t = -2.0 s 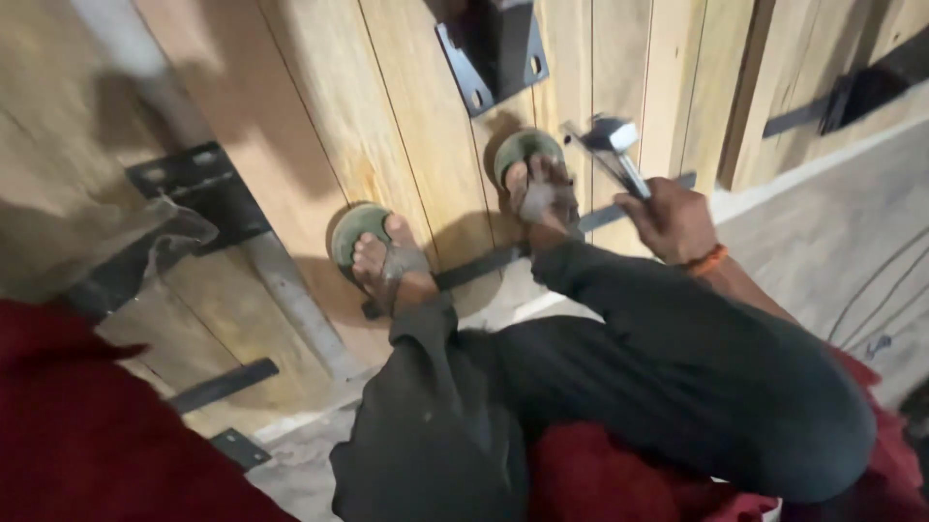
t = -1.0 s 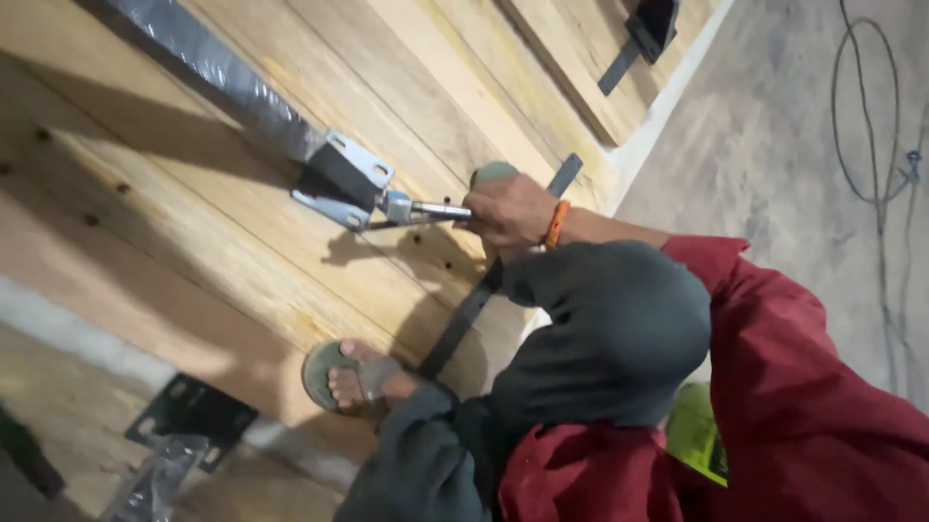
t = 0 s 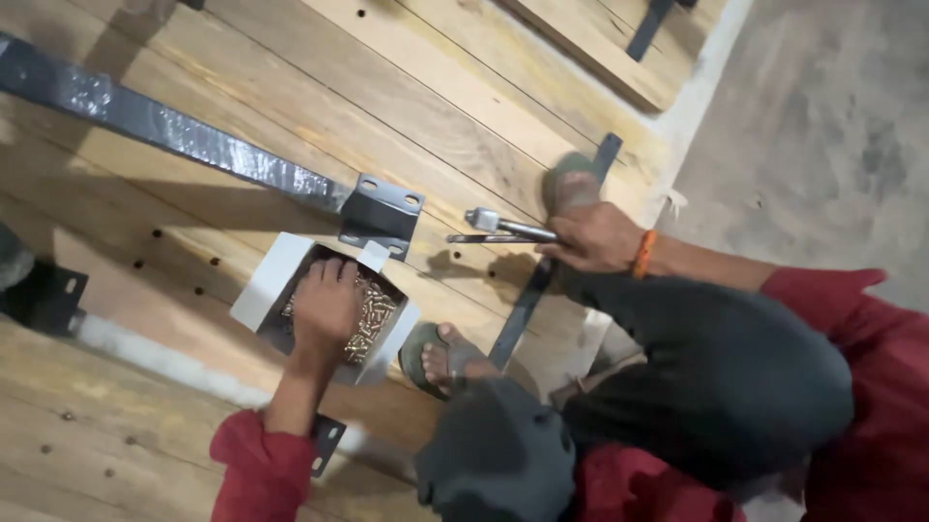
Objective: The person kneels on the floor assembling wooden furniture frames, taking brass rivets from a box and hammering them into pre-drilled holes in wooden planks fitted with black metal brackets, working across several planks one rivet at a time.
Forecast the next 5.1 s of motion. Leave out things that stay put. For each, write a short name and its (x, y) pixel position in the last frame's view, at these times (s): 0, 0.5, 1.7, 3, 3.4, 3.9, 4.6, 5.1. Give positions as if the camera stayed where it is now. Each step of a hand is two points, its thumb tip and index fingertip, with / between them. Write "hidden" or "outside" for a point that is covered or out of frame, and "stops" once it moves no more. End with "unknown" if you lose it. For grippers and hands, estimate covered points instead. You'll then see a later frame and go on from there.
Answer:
hammer with blue head and steel handle: (511, 228) (568, 156) (566, 82) hidden hidden hidden (640, 132) (640, 132)
long steel drill bit: (491, 239) (536, 158) (522, 135) (514, 120) stops
green and white box of brass rivets: (331, 309) (332, 315) (333, 266) stops
plastic-wrapped black metal leg frame with mounting plate: (181, 135) (181, 135) (181, 135) (180, 57) hidden hidden hidden (352, 90)
left hand: (368, 285)/(355, 267) (333, 299)/(337, 280) (340, 297)/(341, 287) outside (340, 214)/(335, 207) (467, 240)/(472, 234) (494, 229)/(493, 229) (521, 250)/(523, 251)
right hand: (550, 251)/(557, 234) (569, 174)/(583, 167) (563, 142)/(569, 129) (297, 111)/(261, 66) unknown

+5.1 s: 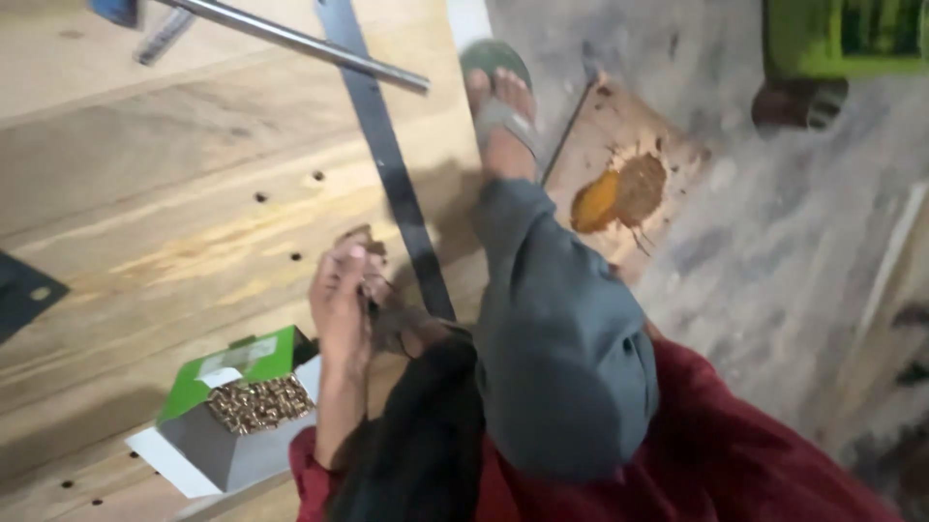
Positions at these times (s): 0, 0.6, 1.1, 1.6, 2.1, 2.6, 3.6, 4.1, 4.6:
hammer with blue head and steel handle: (276, 35) (276, 35) hidden hidden hidden hidden (421, 162) (428, 165) (429, 183)
left hand: (358, 253)/(364, 236) (354, 277)/(349, 259) (293, 296)/(298, 280) (305, 249)/(297, 223) (297, 238)/(293, 231) (280, 248)/(273, 237) (284, 200)/(273, 201) unknown
right hand: (612, 215)/(614, 225) (620, 51)/(623, 58) (389, 78)/(400, 77) (568, 100)/(566, 88) unknown

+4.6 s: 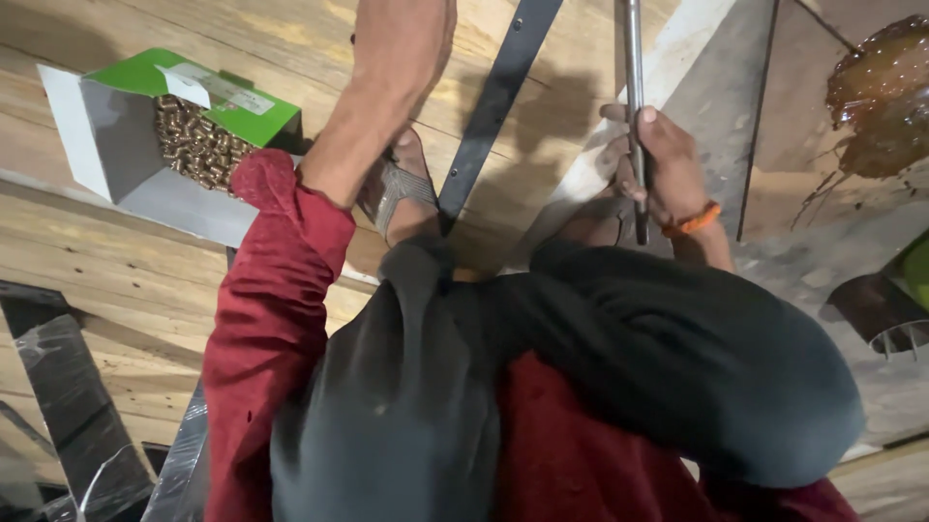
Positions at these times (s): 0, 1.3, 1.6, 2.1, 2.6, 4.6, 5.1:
hammer with blue head and steel handle: (634, 101) (550, 30) (662, 94) (837, 86) (704, 149) (558, 52) (560, 55)
right hand: (648, 112)/(610, 119) (580, 95)/(593, 101) (621, 101)/(612, 100) (650, 113)/(663, 116) (592, 95)/(588, 86) (574, 111)/(580, 127) (572, 105)/(578, 124)

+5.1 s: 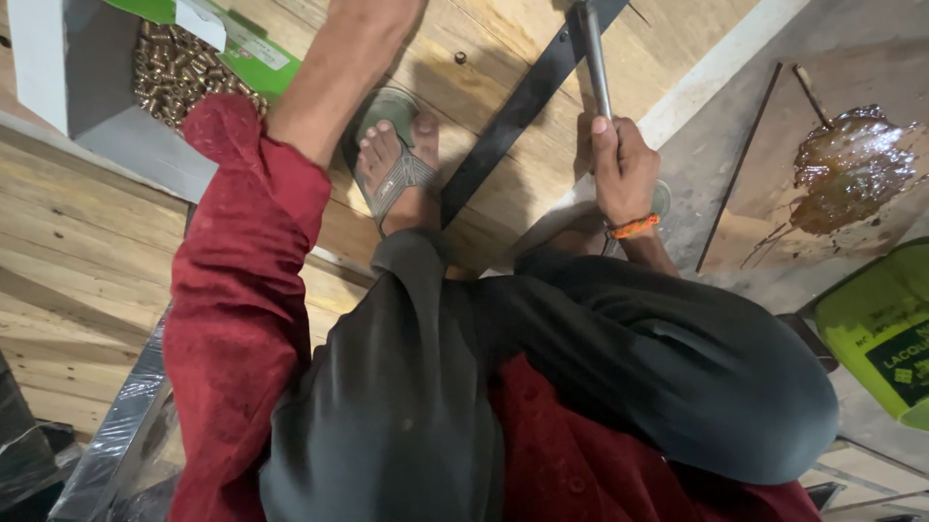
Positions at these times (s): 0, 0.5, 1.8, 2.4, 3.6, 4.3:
hammer with blue head and steel handle: (597, 70) (601, 55) (536, 3) (501, 18) (592, 44) (591, 51)
right hand: (601, 121)/(598, 140) (610, 123)/(608, 137) (558, 85)/(568, 89) (539, 87)/(549, 95) (587, 117)/(581, 142) (585, 120)/(581, 143)

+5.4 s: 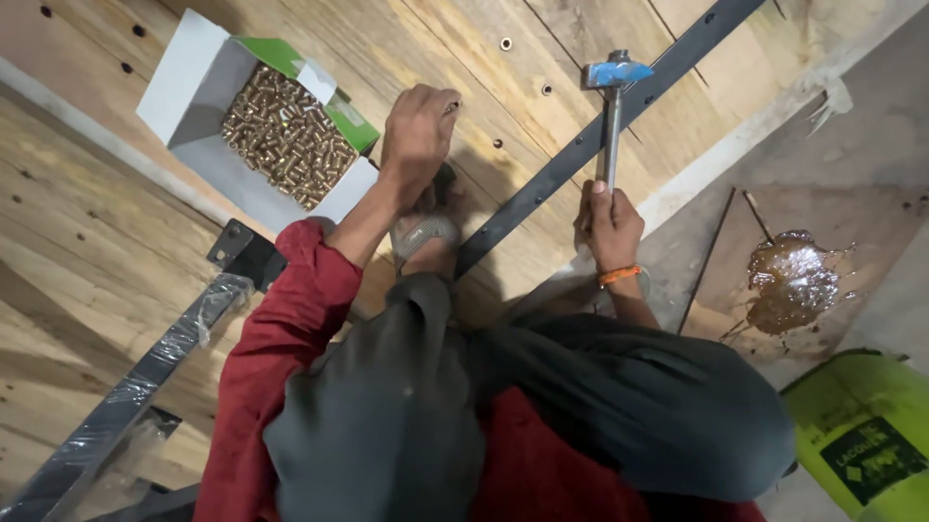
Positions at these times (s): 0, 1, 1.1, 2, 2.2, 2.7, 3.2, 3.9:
hammer with blue head and steel handle: (611, 133) (508, 125) (515, 116) (524, 120) (610, 108) (639, 147) (632, 157) (635, 149)
left hand: (453, 112)/(455, 95) (516, 263)/(523, 254) (511, 263)/(516, 254) (508, 266)/(514, 254) (496, 229)/(500, 216) (325, 127)/(317, 108) (332, 142)/(320, 129) (354, 132)/(354, 110)
right hand: (601, 183)/(587, 204) (555, 178)/(560, 180) (557, 174)/(561, 169) (553, 177)/(564, 181) (611, 179)/(603, 194) (607, 195)/(597, 215) (602, 203)/(594, 221) (618, 200)/(593, 213)

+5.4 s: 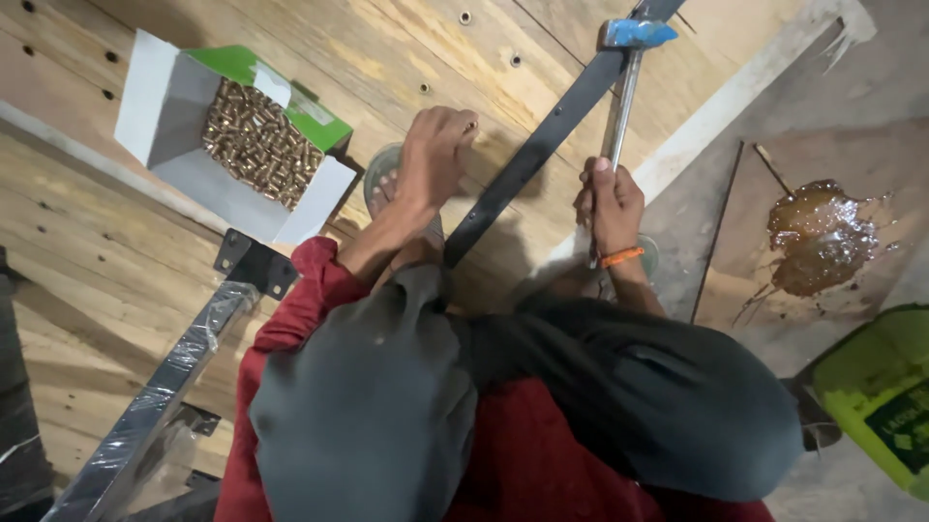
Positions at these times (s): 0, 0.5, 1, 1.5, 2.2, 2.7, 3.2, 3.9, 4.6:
hammer with blue head and steel handle: (621, 113) (624, 114) (522, 150) (544, 134) (536, 177) (513, 149) (552, 122) (553, 158) (547, 170)
green and white box of brass rivets: (239, 141) (239, 141) (239, 141) (239, 141) (239, 141) (239, 141) (239, 141) (252, 131) outside
left hand: (471, 133)/(474, 119) (473, 136)/(474, 114) (499, 239)/(504, 230) (495, 257)/(493, 255) (495, 261)/(487, 258) (494, 254)/(483, 250) (469, 238)/(464, 235) (222, 169)/(227, 169) outside
right hand: (605, 160)/(585, 175) (618, 157)/(587, 174) (563, 202)/(568, 198) (566, 188)/(581, 188) (565, 233)/(580, 228) (567, 195)/(573, 195) (578, 176)/(590, 178) (572, 203)/(577, 208) (560, 221)/(569, 226)

